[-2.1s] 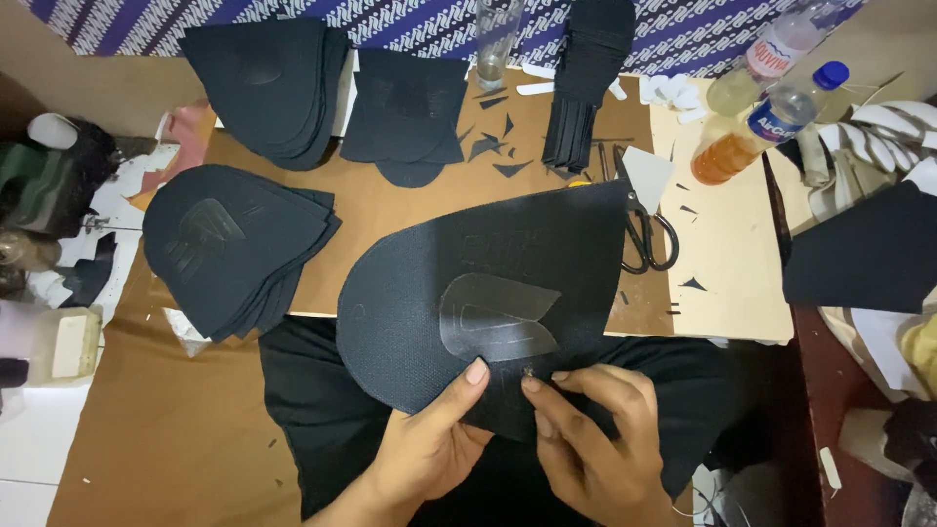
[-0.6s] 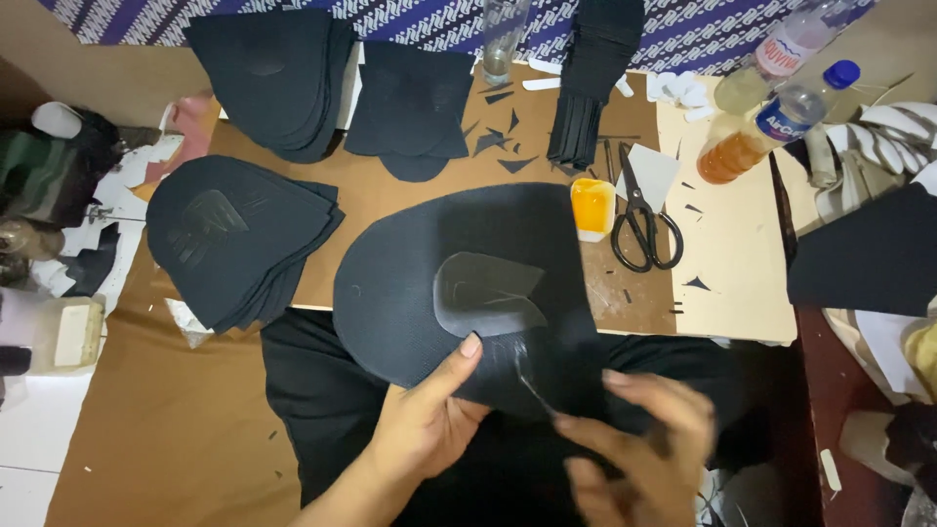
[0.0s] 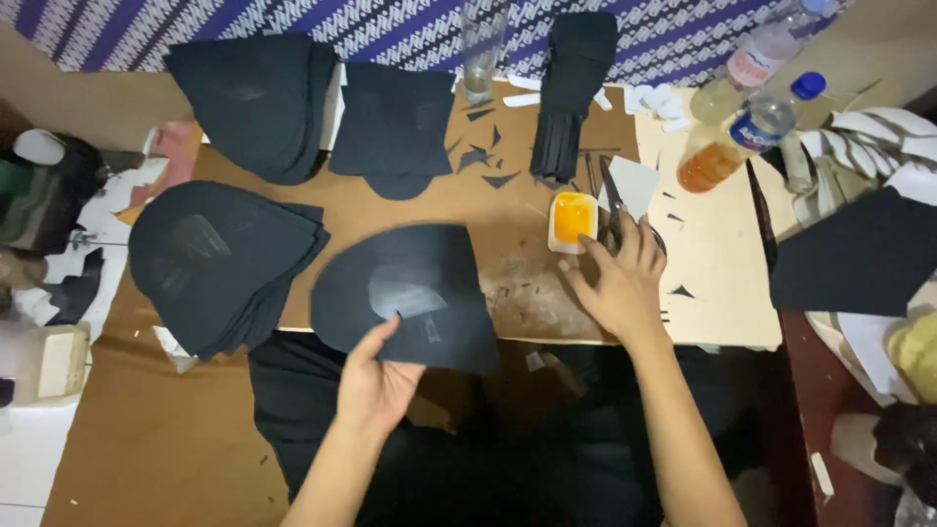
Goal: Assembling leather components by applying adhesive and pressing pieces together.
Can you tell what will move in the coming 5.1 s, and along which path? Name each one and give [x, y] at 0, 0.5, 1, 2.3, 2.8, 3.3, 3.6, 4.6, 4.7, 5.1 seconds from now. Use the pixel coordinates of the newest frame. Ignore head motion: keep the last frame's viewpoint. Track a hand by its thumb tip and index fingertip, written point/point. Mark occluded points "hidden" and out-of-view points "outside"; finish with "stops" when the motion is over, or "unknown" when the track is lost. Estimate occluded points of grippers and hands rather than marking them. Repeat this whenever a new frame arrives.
black shoe upper panel with glossy leather patch: [406, 293] [423, 309] [427, 311] [442, 302] [446, 306] [446, 308] [450, 309] [453, 318] [448, 315] [434, 303]
left hand: [391, 319]/[403, 298] [408, 336]/[427, 319] [422, 352]/[427, 321] [463, 394]/[465, 375] [465, 407]/[464, 386] [459, 411]/[463, 364] [459, 414]/[460, 377] [457, 416]/[468, 364] [457, 412]/[468, 349] [418, 360]/[451, 317]
right hand: [565, 268]/[582, 241] [571, 236]/[580, 228] [577, 260]/[592, 248] [501, 406]/[489, 369] [497, 407]/[483, 369] [498, 421]/[484, 388] [509, 435]/[502, 402] [531, 467]/[512, 445] [603, 473]/[588, 455] [550, 455]/[559, 410]

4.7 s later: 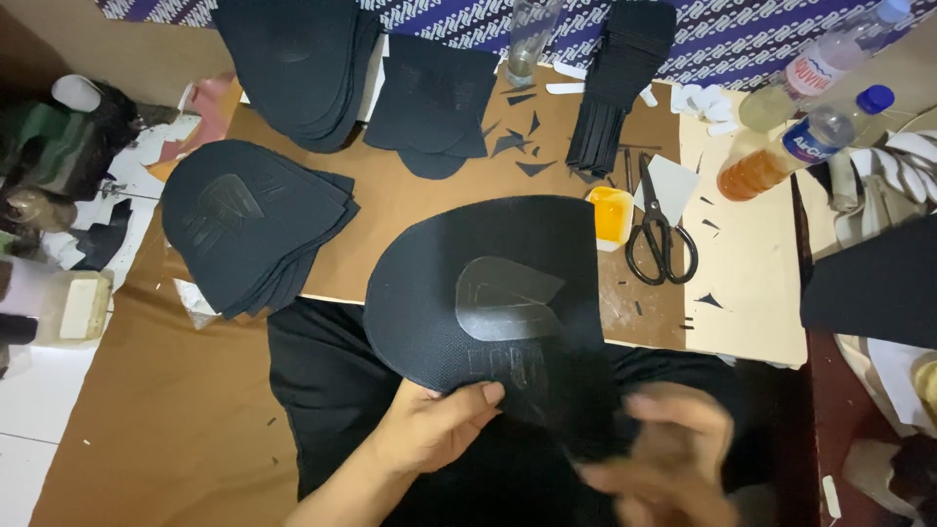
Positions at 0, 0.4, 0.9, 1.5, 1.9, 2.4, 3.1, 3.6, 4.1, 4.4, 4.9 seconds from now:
black shoe upper panel with glossy leather patch: [490, 299] [476, 285] [471, 295] [475, 296] [472, 296] [473, 299] [440, 251] [452, 261] [441, 266] [448, 273] [458, 291]
left hand: [493, 397]/[508, 335] [456, 342]/[491, 301] [459, 357]/[495, 319] [455, 356]/[496, 315] [452, 352]/[493, 307] [458, 358]/[501, 313] [421, 276]/[424, 259] [440, 304]/[456, 291] [449, 316]/[467, 299] [461, 329]/[477, 309] [481, 362]/[494, 338]
right hand: [632, 470]/[615, 451] [583, 448]/[596, 405] [517, 410]/[511, 361] [518, 423]/[509, 379] [540, 442]/[533, 403] [520, 431]/[514, 387] [604, 251]/[612, 229] [607, 232]/[610, 231] [619, 255]/[631, 251] [561, 367]/[558, 337] [532, 387]/[518, 357]

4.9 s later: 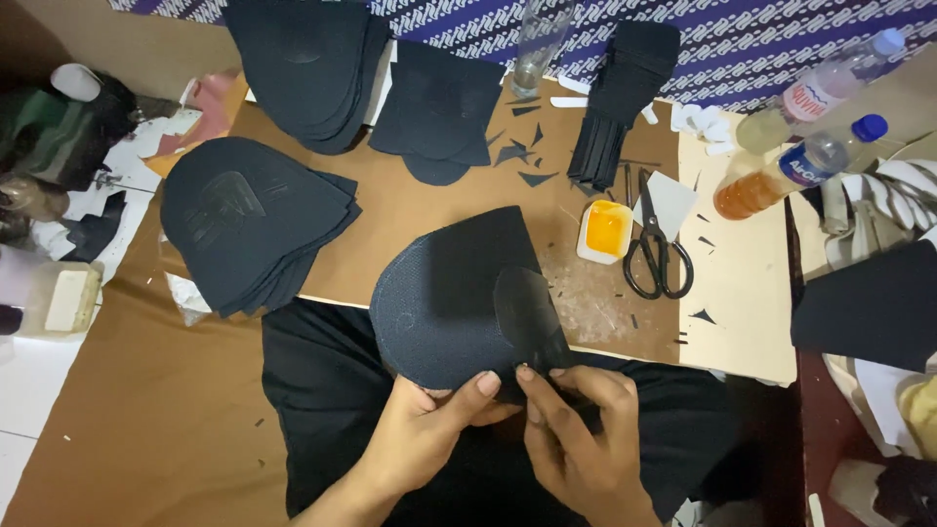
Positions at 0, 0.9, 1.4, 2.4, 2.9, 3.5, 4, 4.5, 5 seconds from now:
black shoe upper panel with glossy leather patch: [466, 305] [471, 307] [462, 298] [476, 308] [458, 302] [480, 306] [449, 283] [463, 274] [464, 262]
left hand: [487, 379]/[500, 353] [486, 382]/[504, 344] [470, 363]/[484, 326] [485, 378]/[499, 354] [467, 373]/[488, 355] [325, 313]/[409, 296] [418, 315]/[448, 293] [446, 322]/[454, 281] [460, 323]/[469, 277]
right hand: [537, 405]/[525, 374] [541, 415]/[528, 378] [587, 478]/[643, 452] [535, 412]/[530, 368] [530, 415]/[636, 351] [577, 330]/[653, 256] [606, 253]/[623, 229] [616, 245]/[621, 239] [621, 269]/[634, 271]

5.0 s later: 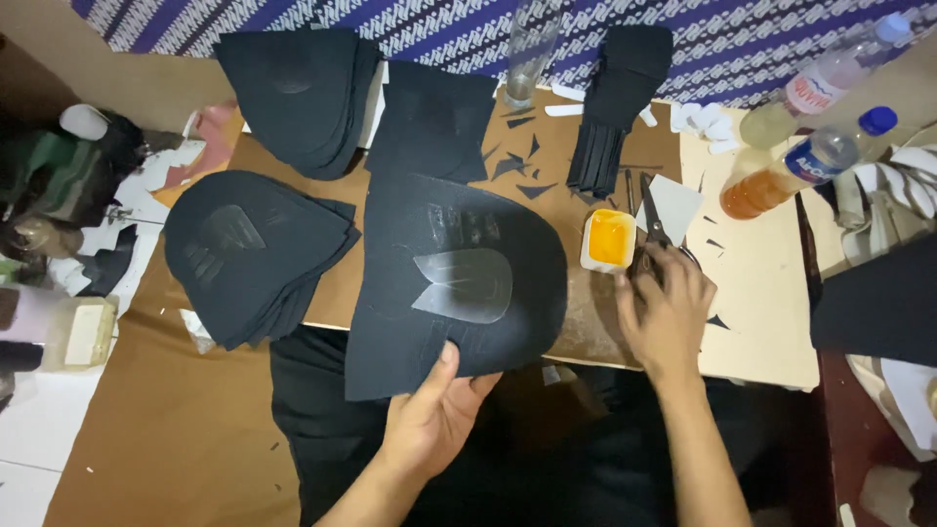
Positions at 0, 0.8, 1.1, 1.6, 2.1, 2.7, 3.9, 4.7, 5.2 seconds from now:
black shoe upper panel with glossy leather patch: [454, 285] [462, 339] [455, 342] [437, 353] [428, 356] [433, 352] [450, 346] [454, 333] [507, 307]
left hand: [451, 349]/[461, 300] [488, 437]/[482, 379] [484, 440]/[487, 395] unknown
right hand: [621, 281]/[635, 282] [523, 452]/[524, 415] [520, 461]/[520, 424] [509, 478]/[517, 410] [498, 471]/[505, 434] [515, 478]/[505, 409] [530, 486]/[515, 410] [549, 460]/[654, 418] [566, 393]/[694, 377]

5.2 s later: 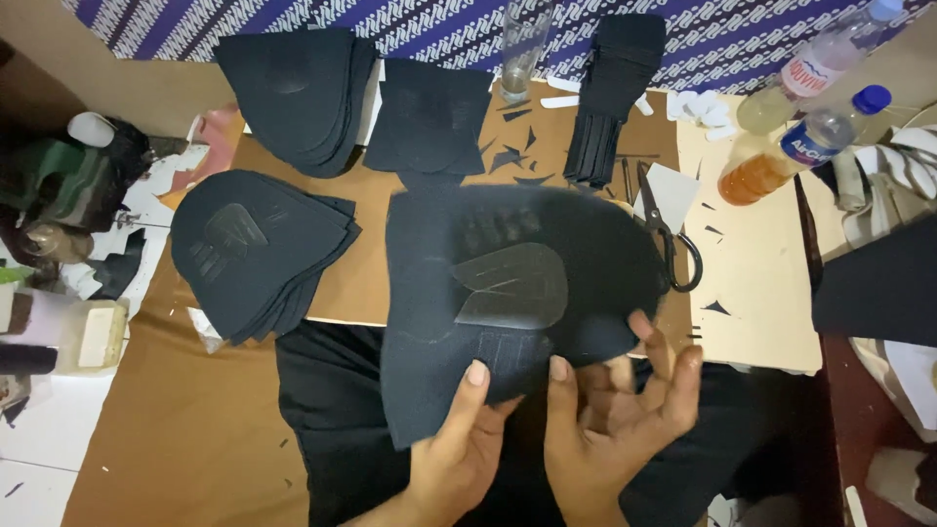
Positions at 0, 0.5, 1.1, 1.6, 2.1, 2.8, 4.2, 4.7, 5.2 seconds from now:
black shoe upper panel with glossy leather patch: [505, 293] [472, 319] [472, 317] [472, 314] [473, 317] [449, 322] [453, 324] [459, 330] [463, 325]
left hand: [479, 378]/[473, 322] [484, 400]/[501, 352] [482, 395]/[480, 345] [485, 392]/[480, 339] [489, 397]/[481, 347] [472, 391]/[489, 375] [478, 405]/[464, 358] [477, 409]/[464, 362] [470, 408]/[477, 376]
right hand: [565, 377]/[688, 356] [531, 417]/[538, 374] [521, 402]/[531, 357] [524, 405]/[537, 357] [532, 416]/[540, 361] [514, 419]/[526, 368] [512, 420]/[520, 384] [511, 426]/[518, 370] [512, 434]/[514, 395]

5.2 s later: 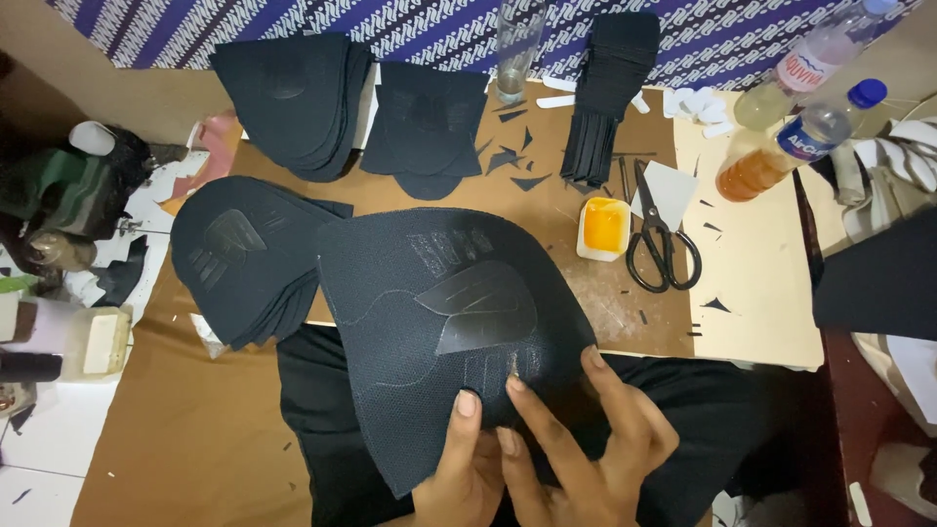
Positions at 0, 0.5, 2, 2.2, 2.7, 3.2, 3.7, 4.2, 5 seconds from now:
black shoe upper panel with glossy leather patch: [457, 322] [444, 306] [454, 287] [460, 298] [474, 308] [477, 311] [479, 314] [471, 317] [471, 318]
left hand: [465, 406]/[472, 373] [460, 385]/[431, 329] [426, 358]/[434, 306] [444, 373]/[485, 328] [451, 390]/[452, 331] [451, 392]/[461, 335] [457, 399]/[456, 337] [447, 399]/[492, 357] [450, 404]/[470, 356]
right hand: [507, 431]/[508, 392] [683, 357]/[738, 321] [622, 299]/[624, 285] [541, 403]/[539, 360] [536, 398]/[513, 355] [528, 416]/[507, 372] [535, 426]/[520, 374] [512, 445]/[513, 399] [554, 457]/[555, 395]

